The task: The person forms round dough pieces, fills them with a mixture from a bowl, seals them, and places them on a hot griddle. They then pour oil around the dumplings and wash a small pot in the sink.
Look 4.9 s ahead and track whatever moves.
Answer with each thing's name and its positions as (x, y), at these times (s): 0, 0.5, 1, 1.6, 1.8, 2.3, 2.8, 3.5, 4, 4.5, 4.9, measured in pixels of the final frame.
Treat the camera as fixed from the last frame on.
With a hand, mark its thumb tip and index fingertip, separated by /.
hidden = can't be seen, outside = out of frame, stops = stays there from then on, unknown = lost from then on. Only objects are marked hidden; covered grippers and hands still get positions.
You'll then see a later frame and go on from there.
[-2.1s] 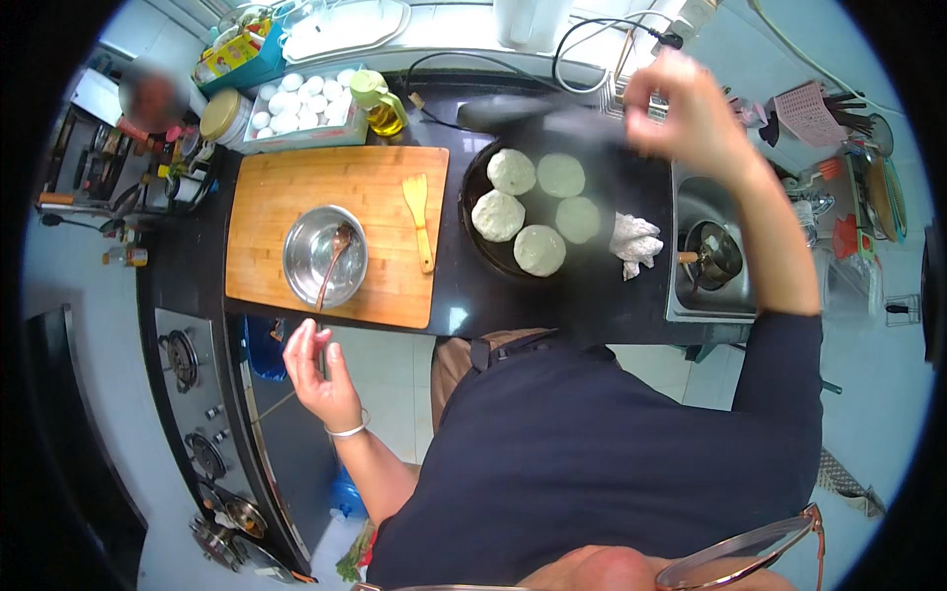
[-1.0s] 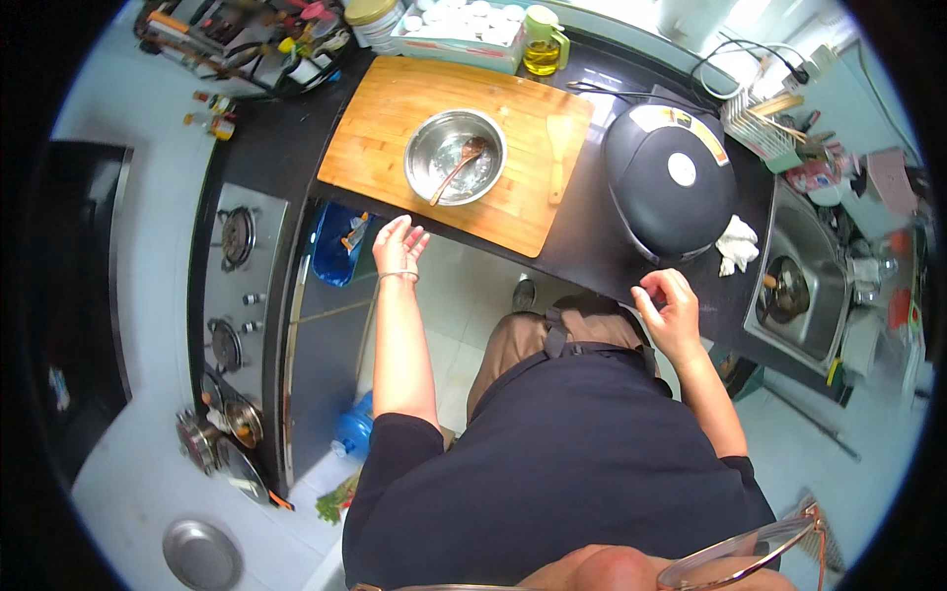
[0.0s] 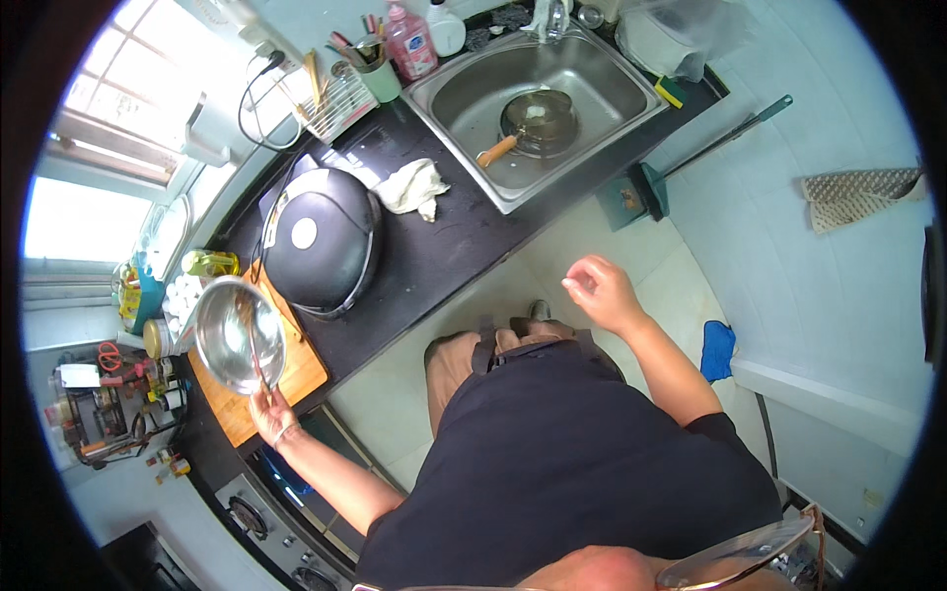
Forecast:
stainless steel bowl: (240, 335) (395, 158) (393, 147) (394, 138) stops
brown wooden spoon: (252, 337) (406, 163) (402, 149) stops
left hand: (254, 387)/(254, 381) (382, 207)/(382, 207) (389, 184)/(393, 188) (487, 147)/(479, 147) (475, 216)/(466, 217) (454, 207)/(446, 206) (490, 123)/(486, 121) (522, 83)/(536, 87) (519, 107)/(531, 102) (534, 88)/(548, 92) (519, 105)/(538, 110)
right hand: (567, 284)/(575, 281) (629, 244)/(635, 241) (608, 132)/(610, 122) (386, 9)/(393, 24) (377, 16)/(385, 27) outside/(440, 15) outside (518, 95)/(515, 112) (531, 87)/(527, 90) (526, 102)/(526, 109) (513, 121)/(513, 130)

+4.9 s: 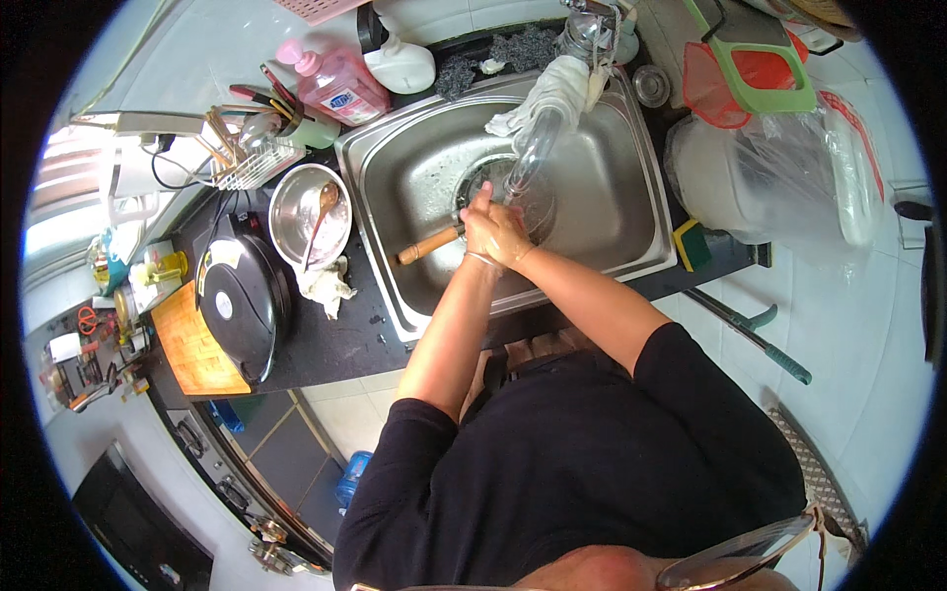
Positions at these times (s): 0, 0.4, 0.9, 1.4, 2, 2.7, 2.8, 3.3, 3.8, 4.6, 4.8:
mesh strainer with wooden handle: (503, 195) (503, 195) (503, 195) (503, 195) (494, 205) (498, 204) (497, 204) (475, 202) stops
left hand: (482, 189)/(506, 201) (475, 212)/(496, 198) (465, 265)/(477, 258) (451, 248)/(466, 249) (452, 257)/(446, 240) (479, 256)/(468, 249) (485, 254)/(473, 248) (494, 168)/(521, 168) (498, 179)/(515, 169) (493, 172)/(479, 160) (459, 175)/(480, 152)
right hand: (460, 218)/(465, 215) (475, 172)/(467, 186) (448, 236)/(454, 235) (479, 222)/(486, 224) (506, 195)/(511, 192) (519, 209)/(517, 201) (545, 189)/(549, 182) (493, 194)/(492, 173) (502, 168)/(494, 178) (472, 208)/(469, 202) (479, 192)/(466, 192)

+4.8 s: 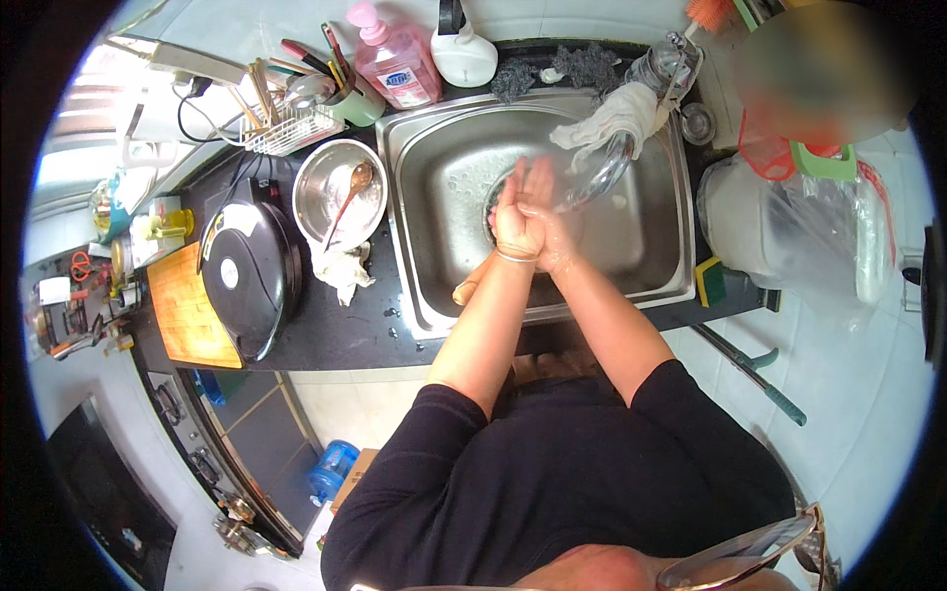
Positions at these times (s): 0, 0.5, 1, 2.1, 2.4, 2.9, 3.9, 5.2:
left hand: (502, 179)/(524, 160) (533, 210)/(541, 194) (529, 186)/(544, 194) (519, 201)/(550, 195) (504, 191)/(522, 187) (508, 177)/(524, 189) (553, 205)/(556, 201) (465, 217)/(450, 207)
right hand: (518, 199)/(504, 197) (546, 180)/(530, 190) (500, 222)/(511, 204) (516, 174)/(514, 187) (508, 189)/(505, 202) (524, 223)/(520, 203) (517, 217)/(525, 219) (554, 212)/(555, 225)

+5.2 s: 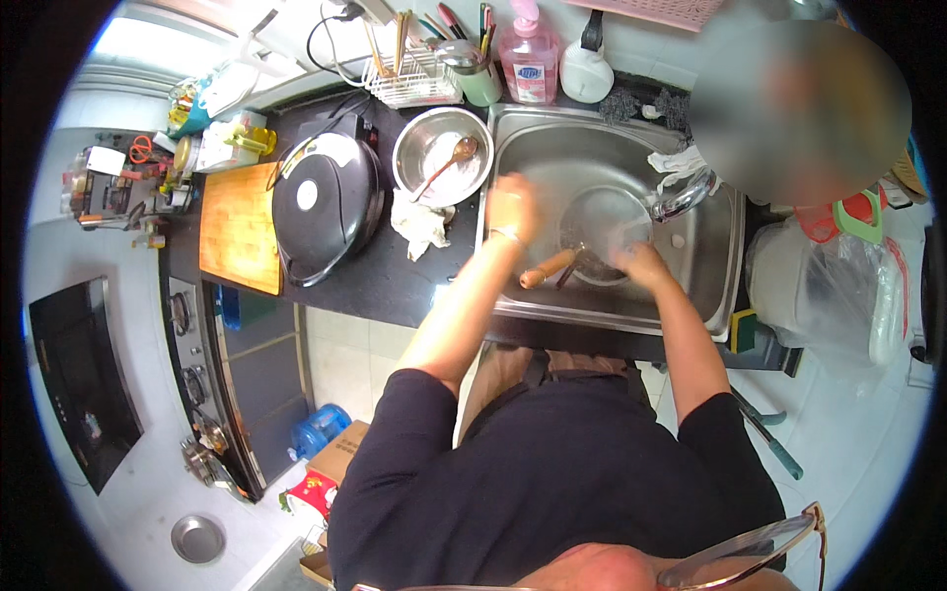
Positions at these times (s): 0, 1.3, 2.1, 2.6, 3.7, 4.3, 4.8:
brown wooden spoon: (448, 163) (623, 236) (603, 244) (588, 233) (610, 232) (600, 240) (588, 229)
left hand: (549, 211)/(537, 199) (608, 248)/(614, 255) (593, 264)/(600, 262) (579, 257)/(586, 254) (603, 245)/(607, 251) (590, 247)/(591, 249) (576, 247)/(579, 253)
right hand: (627, 229)/(624, 242) (636, 231)/(634, 231) (571, 73)/(569, 87) (536, 11)/(538, 32) (620, 211)/(613, 215) (612, 216)/(608, 221) (606, 175)/(612, 159)

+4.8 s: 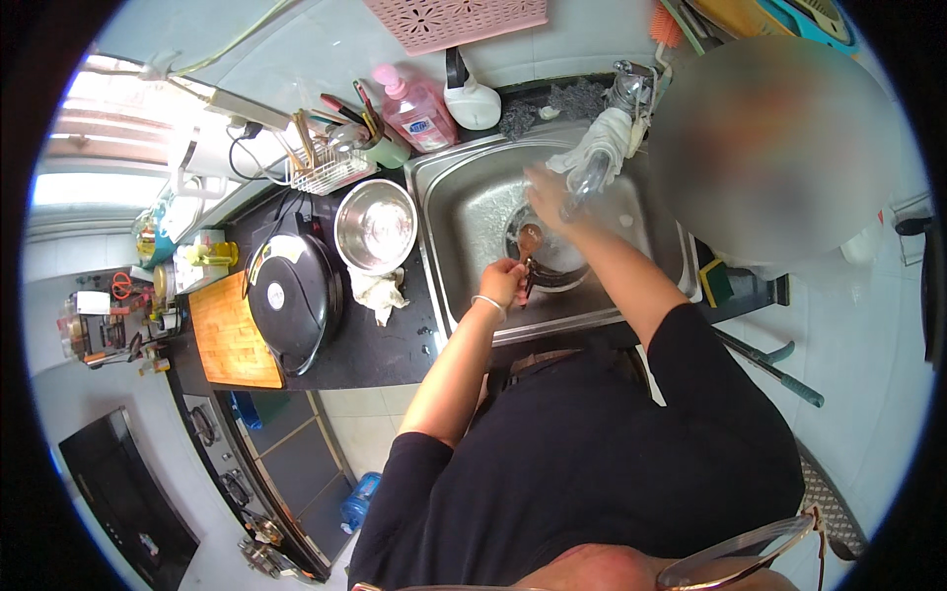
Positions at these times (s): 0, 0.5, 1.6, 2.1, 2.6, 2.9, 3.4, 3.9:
brown wooden spoon: (527, 245) (513, 254) (540, 236) (539, 231) (537, 231) (541, 236) (545, 247) (546, 233)
steel wool scrubber: (518, 120) (519, 123) (563, 224) (559, 224) (557, 222) (576, 208) (560, 232) (571, 225)
left hand: (522, 266)/(527, 270) (516, 278)/(521, 273) (527, 252)/(532, 246) (531, 248)/(535, 244) (527, 249)/(529, 246) (534, 260)/(541, 259) (536, 257)/(545, 257) (535, 240)/(544, 239)
right hand: (526, 189)/(527, 171) (513, 143)/(513, 129) (551, 231)/(553, 202) (550, 217)/(554, 210) (544, 218)/(545, 216) (572, 196)/(572, 189) (543, 222)/(546, 211) (577, 201)/(569, 197)

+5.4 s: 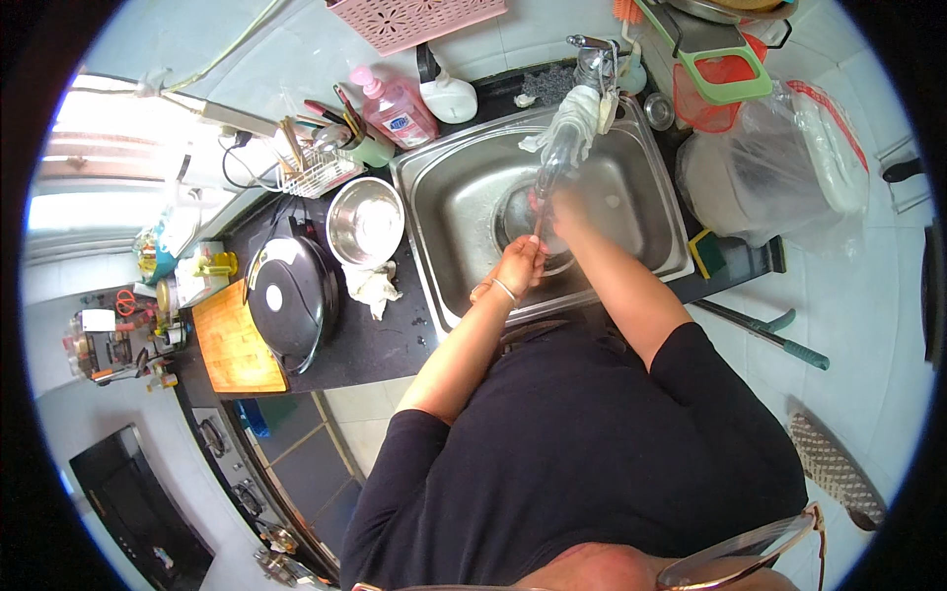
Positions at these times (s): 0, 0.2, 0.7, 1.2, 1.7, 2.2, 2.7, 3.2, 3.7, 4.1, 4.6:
brown wooden spoon: (539, 222) (536, 229) (532, 227) (498, 219) (520, 192) (529, 222) (532, 219) (518, 223) (522, 208) (521, 234) (524, 232)
steel wool scrubber: hidden hidden hidden hidden (552, 240) (545, 211) (548, 210) (552, 209) (555, 207) (542, 220) (539, 221)
left hand: (536, 234)/(542, 250) (541, 239)/(545, 253) (537, 234)/(539, 248) (518, 210)/(523, 215) (534, 207)/(549, 216) (519, 240)/(521, 239) (530, 234)/(538, 237) (519, 240)/(520, 241) (515, 237)/(522, 248) (516, 231)/(536, 246) (521, 241)/(528, 259)
right hand: (539, 177)/(539, 183) (529, 191)/(528, 195) (528, 185)/(526, 189) (535, 237)/(536, 231) (538, 243)/(543, 240) (539, 221)/(526, 203) (535, 202)/(534, 192) (524, 212)/(522, 196) (548, 196)/(545, 194) (530, 202)/(528, 196) (527, 204)/(524, 200)

